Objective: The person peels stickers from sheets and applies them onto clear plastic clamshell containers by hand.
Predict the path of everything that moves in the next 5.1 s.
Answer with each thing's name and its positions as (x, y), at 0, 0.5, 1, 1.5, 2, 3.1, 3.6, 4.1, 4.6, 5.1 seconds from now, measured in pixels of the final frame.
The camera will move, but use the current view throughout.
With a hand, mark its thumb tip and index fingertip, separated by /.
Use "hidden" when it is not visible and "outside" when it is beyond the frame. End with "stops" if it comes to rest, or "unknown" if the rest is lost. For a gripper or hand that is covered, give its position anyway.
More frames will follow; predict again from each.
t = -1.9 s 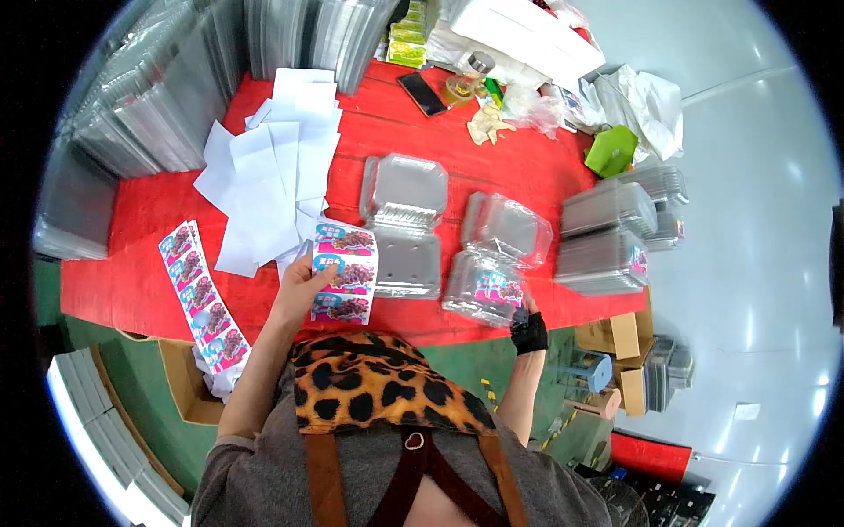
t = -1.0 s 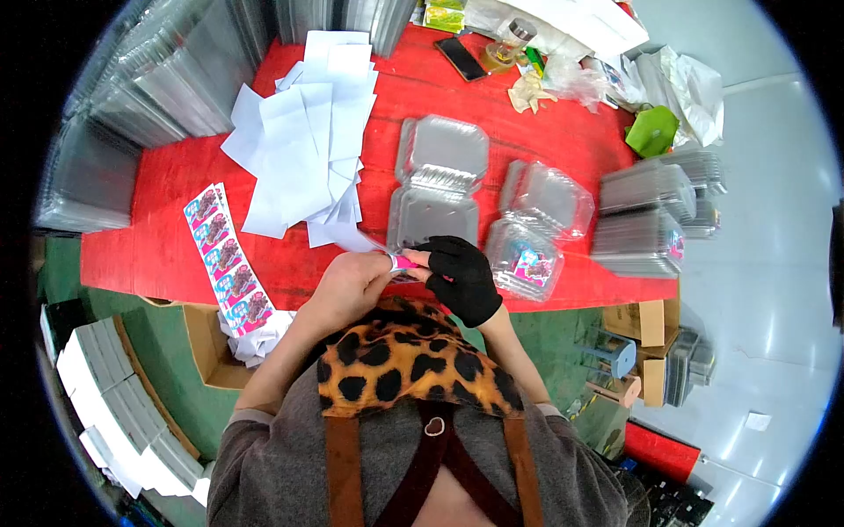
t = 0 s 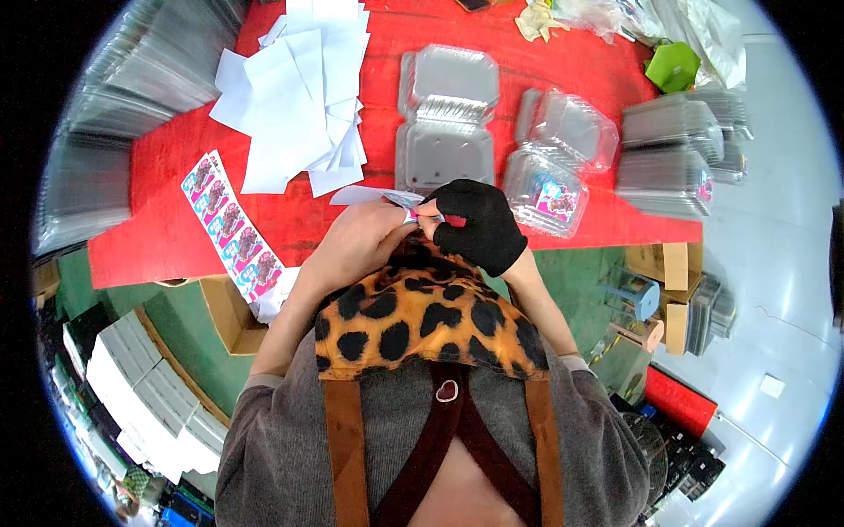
sticker sheet with white backing: (392, 202) (392, 198) (398, 181) (399, 184) (419, 168) (349, 154) (350, 152) (405, 149) (395, 158) (411, 187)
pink and blue grape sticker: (407, 211) (408, 204) (409, 191) (415, 203) (427, 167) (390, 178) (391, 180) (413, 187) (434, 173) (472, 139)
left hand: (412, 228)/(410, 227) (409, 227)/(407, 223) (408, 219)/(399, 223) (411, 217)/(400, 221) (411, 207)/(411, 184) (406, 208)/(411, 193) (410, 210)/(411, 197) (356, 163)/(376, 155) (404, 185)/(393, 203) (396, 194)/(392, 202)
right hand: (428, 224)/(427, 214) (425, 223)/(424, 208) (425, 215)/(429, 207) (430, 206)/(431, 201) (440, 211)/(426, 203) (436, 210)/(438, 195) (434, 213)/(437, 195) (457, 191)/(449, 196) (462, 172)/(447, 177) (478, 167)/(471, 163)

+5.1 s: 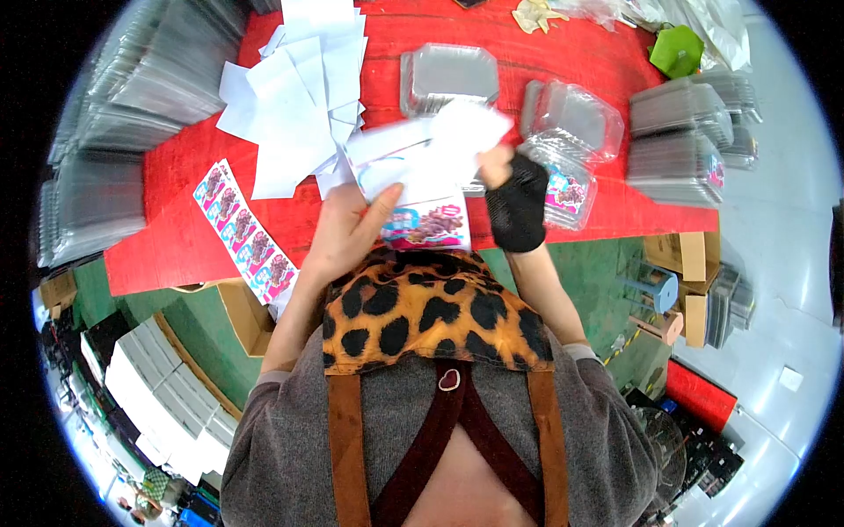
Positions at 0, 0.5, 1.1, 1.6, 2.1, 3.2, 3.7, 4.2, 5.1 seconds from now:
sticker sheet with white backing: (409, 184) (336, 177) (392, 173) (384, 178) (374, 181) (375, 174) (385, 177) (404, 195) (332, 177)
clear plastic clamshell container: (452, 100) (452, 100) (452, 100) (446, 125) (449, 127) (574, 156) (563, 151) stops
pink and blue grape sticker: (468, 134) (452, 147) (444, 158) (439, 167) (443, 140) (572, 196) (565, 185) stops
pink and blue grape sticker: (425, 221) (346, 186) (400, 196) (393, 198) (369, 180) (370, 168) (384, 180) (406, 191) (443, 136)
pink and blue grape sticker: (430, 244) (359, 218) (402, 218) (403, 218) (389, 215) (381, 204) (384, 215) (410, 232) (334, 195)
left hand: (393, 192)/(392, 200) (310, 157)/(322, 164) (376, 159)/(379, 180) (369, 167)/(372, 187) (336, 152)/(348, 156) (356, 160)/(363, 157) (371, 174)/(379, 175) (402, 197)/(412, 203) (320, 179)/(325, 183)
right hand: (473, 161)/(467, 158) (461, 166)/(455, 153) (452, 178)/(444, 167) (479, 190)/(488, 181) (505, 162)/(480, 166) (610, 205)/(602, 190) (586, 184)/(598, 172) (420, 223)/(420, 185) (462, 149)/(460, 139)

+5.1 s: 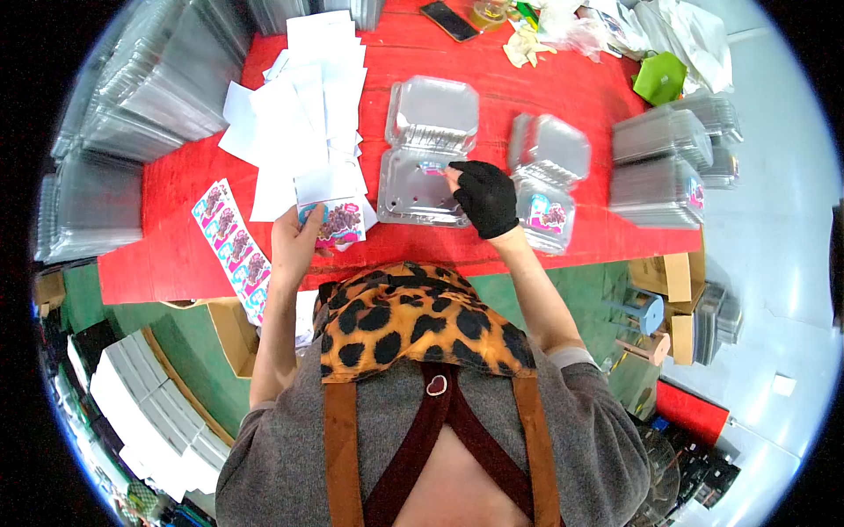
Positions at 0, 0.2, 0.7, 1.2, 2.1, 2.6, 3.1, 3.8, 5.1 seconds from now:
sticker sheet with white backing: (332, 204) (337, 201) (363, 191) (383, 193) (362, 169) (380, 169) (390, 177) (360, 174) (298, 130)
clear plastic clamshell container: (430, 150) (430, 150) (430, 150) (430, 150) (537, 151) (546, 183) stops
pink and blue grape sticker: (435, 169) (425, 178) (427, 185) (435, 183) (510, 195) (549, 216) stops
pink and blue grape sticker: (334, 221) (341, 222) (375, 208) (389, 212) (367, 186) (388, 181) (407, 194) (423, 194) (426, 183)
left hand: (322, 206)/(325, 210) (326, 205)/(329, 209) (355, 193)/(368, 207) (371, 196)/(377, 211) (345, 193)/(352, 203) (370, 208)/(375, 225) (387, 225)/(392, 222) (387, 228)/(393, 228) (368, 159)/(367, 132)
right hand: (453, 181)/(452, 173) (436, 190)/(437, 185) (442, 202)/(444, 196) (484, 213)/(479, 208) (543, 208)/(555, 186) (576, 217)/(594, 209) (407, 230)/(403, 218) (451, 183)/(448, 185) (430, 201)/(429, 191)

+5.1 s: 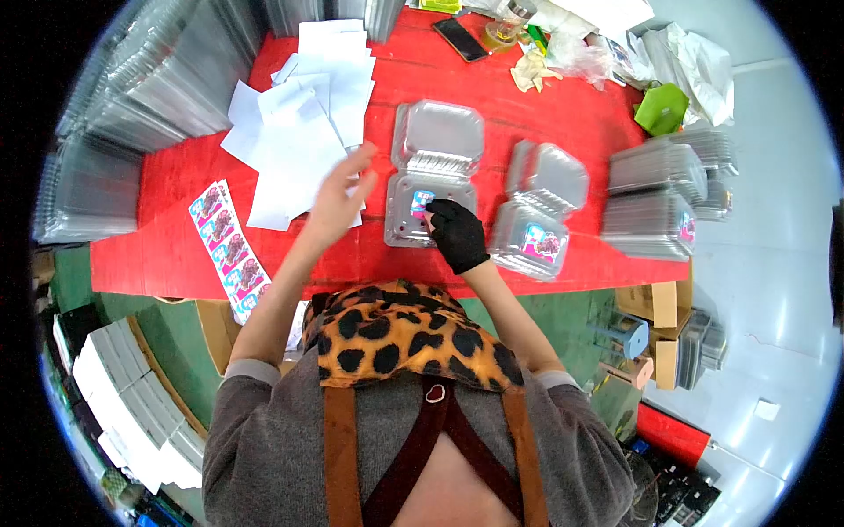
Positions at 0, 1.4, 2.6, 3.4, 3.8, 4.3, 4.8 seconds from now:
sticker sheet with white backing: (229, 250) (231, 254) (419, 232) (345, 229) (357, 216) (388, 212) (395, 255)
clear plastic clamshell container: (434, 174) (426, 170) (544, 210) stops
pink and blue grape sticker: (425, 204) (427, 199) (543, 243) stops
pink and blue grape sticker: (207, 204) (203, 209) (430, 207) (440, 186) (431, 200) stops
pink and blue grape sticker: (218, 227) (216, 229) (417, 249) (345, 224) (353, 207) (387, 207) (407, 258)
pink and blue grape sticker: (229, 252) (233, 250) (406, 273) (347, 262) (363, 245) (394, 250) (391, 237)
left hand: (371, 178)/(372, 151) (224, 226)/(196, 241) (413, 244)/(416, 242) (336, 215)/(341, 222) (344, 211)/(350, 216) (378, 235)/(385, 233) (398, 263)/(398, 260)
right hand: (427, 223)/(427, 213) (455, 216)/(462, 191) (434, 255)/(442, 223) (457, 199)/(458, 193) (437, 218)/(436, 204) (460, 210)/(472, 186) (420, 264)/(419, 251)

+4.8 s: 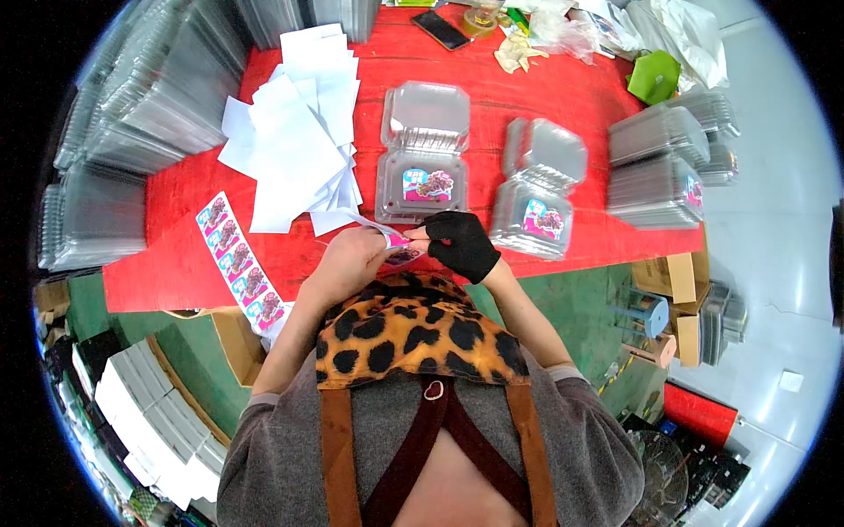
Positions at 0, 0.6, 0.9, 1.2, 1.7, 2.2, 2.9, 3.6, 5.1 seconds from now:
sticker sheet with white backing: (389, 241) (380, 212) (385, 211) (382, 211) (381, 209) (384, 211) (363, 188) (378, 193) (367, 178)
clear plastic clamshell container: (425, 153) (425, 153) (425, 153) (425, 153) (425, 153) (425, 153) (432, 140) (438, 138) (434, 146)
pink and blue grape sticker: (427, 186) (427, 186) (427, 186) (427, 186) (427, 186) (427, 186) (433, 172) (441, 154) (435, 151)
pink and blue grape sticker: (400, 242) (470, 182) (475, 179) (469, 182) (492, 179) (478, 185) (454, 200) (430, 185) (433, 171)
pink and blue grape sticker: (385, 225) (381, 213) (386, 214) (383, 211) (379, 201) (384, 205) (349, 148) (360, 166) (367, 177)
left hand: (393, 248)/(392, 246) (370, 201)/(376, 209) (371, 200)/(380, 209) (372, 198)/(377, 209) (367, 187)/(375, 194) (371, 191)/(377, 200) (337, 148)/(366, 142) (347, 163)/(371, 158) (350, 170)/(360, 178)
right hand: (415, 248)/(412, 235) (479, 189)/(470, 191) (484, 185)/(469, 187) (480, 188)/(471, 190) (497, 191)/(497, 184) (489, 191)/(476, 196) (468, 219)/(467, 207) (440, 209)/(444, 194) (473, 176)/(451, 173)

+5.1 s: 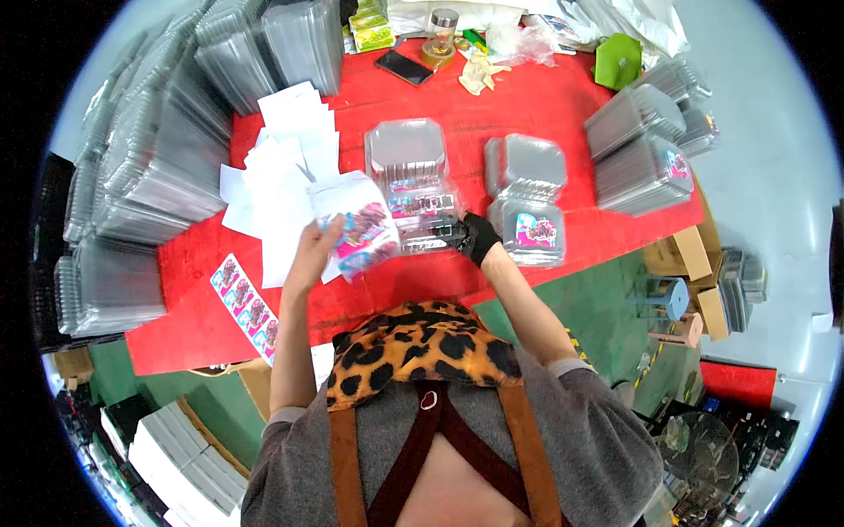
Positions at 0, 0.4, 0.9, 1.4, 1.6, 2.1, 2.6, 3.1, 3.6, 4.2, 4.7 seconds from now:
sticker sheet with white backing: (356, 224) (371, 230) (341, 240) (388, 229) (404, 234) (385, 254) (384, 267) (385, 271) (396, 268) (345, 253) (351, 267)
clear plastic clamshell container: (414, 182) (411, 184) (509, 166) (529, 199) stops
clear plastic clamshell container: (417, 203) (414, 197) (506, 179) hidden hidden hidden hidden hidden hidden hidden hidden
pink and blue grape sticker: (415, 187) (416, 209) (504, 202) (537, 232) stops
pink and blue grape sticker: (356, 223) (376, 239) (322, 211) (387, 216) (403, 225) (392, 253) (398, 271) (401, 277) (401, 236) (438, 187) (415, 216)
left hand: (339, 219)/(351, 224) (357, 232)/(361, 234) (324, 238)/(328, 228) (380, 251)/(387, 243) (394, 259)/(401, 252) (401, 276)/(397, 279) (406, 285)/(404, 287) (405, 289)/(404, 292) (399, 264)/(402, 269) (332, 252)/(341, 257) (334, 247)/(343, 250)
right hand: (457, 202)/(437, 204) (442, 217)/(436, 215) (533, 227)/(524, 208) (567, 235)/(582, 229) (471, 236)/(470, 221) (408, 276)/(407, 261) (412, 284)/(410, 271) (415, 287)/(412, 275) (430, 223)/(417, 225) (447, 201)/(449, 192) (424, 225)/(424, 217)

